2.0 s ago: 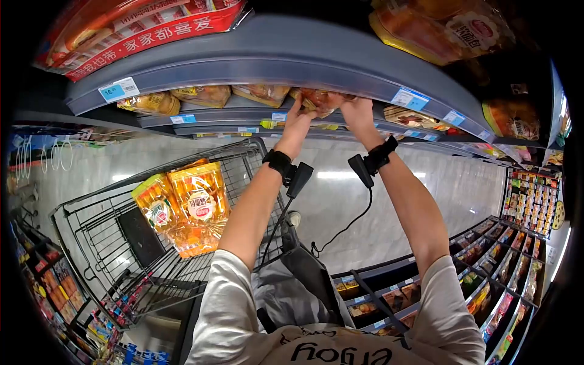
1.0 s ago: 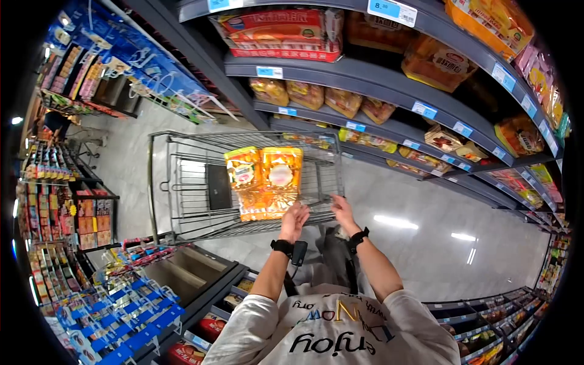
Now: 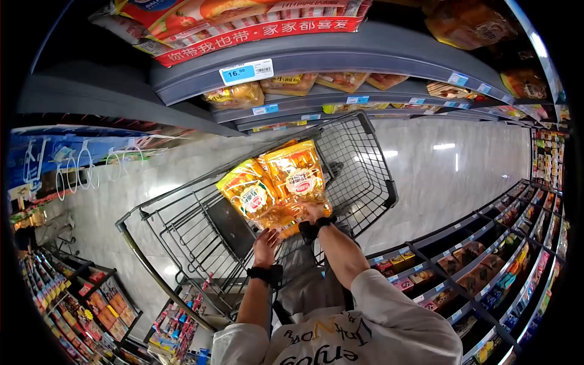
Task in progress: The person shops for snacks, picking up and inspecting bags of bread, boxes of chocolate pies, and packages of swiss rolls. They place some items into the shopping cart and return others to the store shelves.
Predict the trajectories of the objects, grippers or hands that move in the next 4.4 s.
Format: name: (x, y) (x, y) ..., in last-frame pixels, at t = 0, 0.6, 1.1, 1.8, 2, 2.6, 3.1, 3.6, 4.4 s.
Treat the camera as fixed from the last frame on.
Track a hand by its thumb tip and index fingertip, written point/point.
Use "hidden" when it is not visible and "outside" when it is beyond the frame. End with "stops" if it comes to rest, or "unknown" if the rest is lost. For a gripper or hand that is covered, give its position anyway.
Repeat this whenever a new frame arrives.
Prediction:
orange soft-bread bag with a gold top: (297, 177) (337, 198) (440, 246) (488, 254) (489, 245) (505, 204) (488, 151) (495, 66) (492, 55)
left hand: (266, 230)/(268, 225) (288, 203)/(298, 204) (405, 249)/(407, 232) (447, 280)/(448, 252) (450, 273)/(451, 244) (464, 226)/(466, 203) (457, 171)/(451, 152) (481, 76)/(475, 50) (418, 120)/(415, 107)
right hand: (302, 197)/(301, 196) (368, 215)/(368, 202) (483, 248)/(485, 233) (527, 257)/(531, 235) (518, 256)/(518, 238) (532, 218)/(530, 195) (498, 184)/(498, 151) (506, 84)/(508, 64) (471, 104)/(482, 87)

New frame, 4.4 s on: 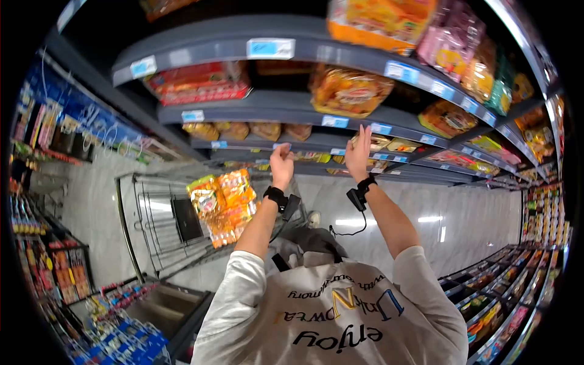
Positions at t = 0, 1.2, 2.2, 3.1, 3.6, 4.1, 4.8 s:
yellow-green soft-bread bag with a gold top: (206, 200) (206, 198) (341, 209) (362, 238) (357, 230) (359, 205) (423, 119)
left hand: (288, 151)/(286, 143) (206, 213)/(207, 214) (304, 216)/(312, 210) (315, 242)/(321, 230) (312, 233)/(320, 224) (320, 204)/(326, 197) (402, 128)/(395, 110)
right hand: (349, 140)/(360, 124) (210, 211)/(214, 211) (376, 234)/(371, 219) (409, 223)/(395, 216) (406, 226)/(390, 212) (366, 226)/(373, 207) (429, 132)/(435, 119)

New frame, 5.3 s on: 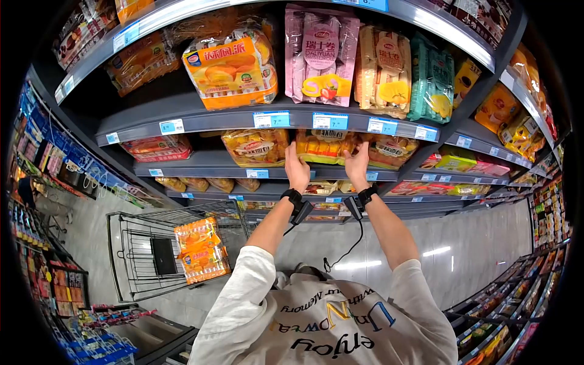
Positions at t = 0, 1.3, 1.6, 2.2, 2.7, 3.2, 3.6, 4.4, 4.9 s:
large orange pack of custard pies: (204, 264) (204, 264) (204, 264) (204, 264) (200, 262) (201, 255) (191, 249) (225, 280) (218, 260)
left hand: (301, 153)/(293, 139) (255, 222)/(254, 215) (216, 263)/(216, 259) (185, 266)/(190, 264) (186, 267)/(190, 268) (186, 266)/(185, 264) (176, 259)/(175, 240) (190, 276)/(195, 263) (172, 254)/(181, 248)
right hand: (345, 149)/(358, 140) (320, 204)/(329, 187) (285, 240)/(283, 233) (227, 260)/(229, 258) (194, 247)/(194, 243) (199, 246)/(197, 242) (185, 250)/(185, 246) (268, 276)/(275, 268) (264, 294)/(263, 279)

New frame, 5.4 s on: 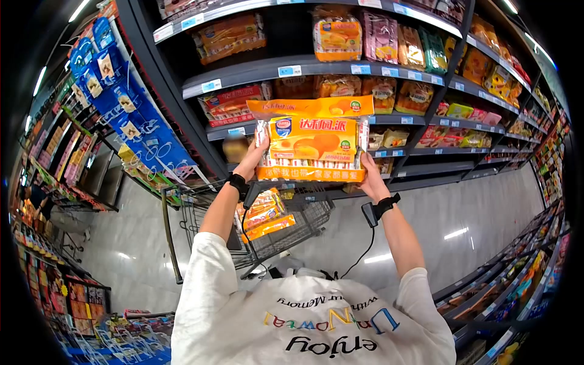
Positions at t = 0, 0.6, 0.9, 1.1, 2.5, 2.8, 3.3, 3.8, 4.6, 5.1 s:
large orange pack of custard pies: (312, 141) (228, 45) (221, 40) (220, 43) hidden hidden hidden hidden (225, 43) (225, 43)
large orange pack of custard pies: (264, 214) (264, 214) (264, 214) (264, 214) (264, 214) (260, 211) (254, 206) (281, 188) (345, 198) (362, 223)
left hand: (267, 135)/(266, 134) (198, 57)/(196, 57) (195, 52)/(189, 47) (198, 57)/(189, 51) (246, 223)/(247, 224) (244, 229)/(245, 230) (235, 222)/(236, 223) (229, 210)/(230, 207) (319, 202)/(324, 178) (349, 211)/(349, 197)
right hand: (363, 152)/(358, 147) (271, 48)/(278, 45) (255, 43)/(262, 31) (254, 44)/(262, 31) (273, 216)/(275, 218) (262, 220)/(262, 223) (263, 216)/(262, 215) (276, 184)/(277, 181) (357, 178)/(357, 176) (409, 230)/(420, 223)

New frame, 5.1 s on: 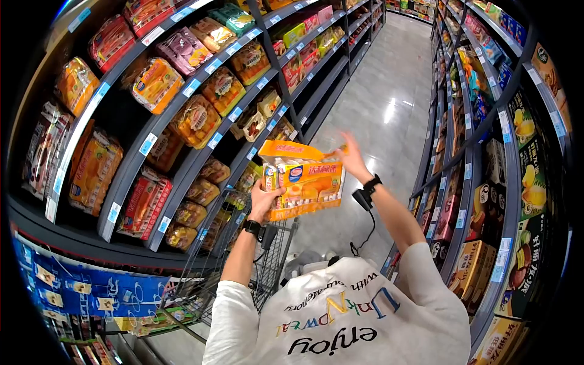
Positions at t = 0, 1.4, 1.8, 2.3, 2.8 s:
large orange pack of custard pies: (304, 182) (165, 164) (100, 173) (104, 183) (104, 183)
left hand: (283, 187)/(273, 179) (141, 201)/(134, 196) (82, 206)/(78, 206) (95, 221)/(87, 219) (243, 243)/(244, 239)
right hand: (338, 148)/(341, 134) (196, 148)/(200, 136) (112, 154)/(118, 142) (124, 158)/(120, 147) (338, 187)/(333, 186)

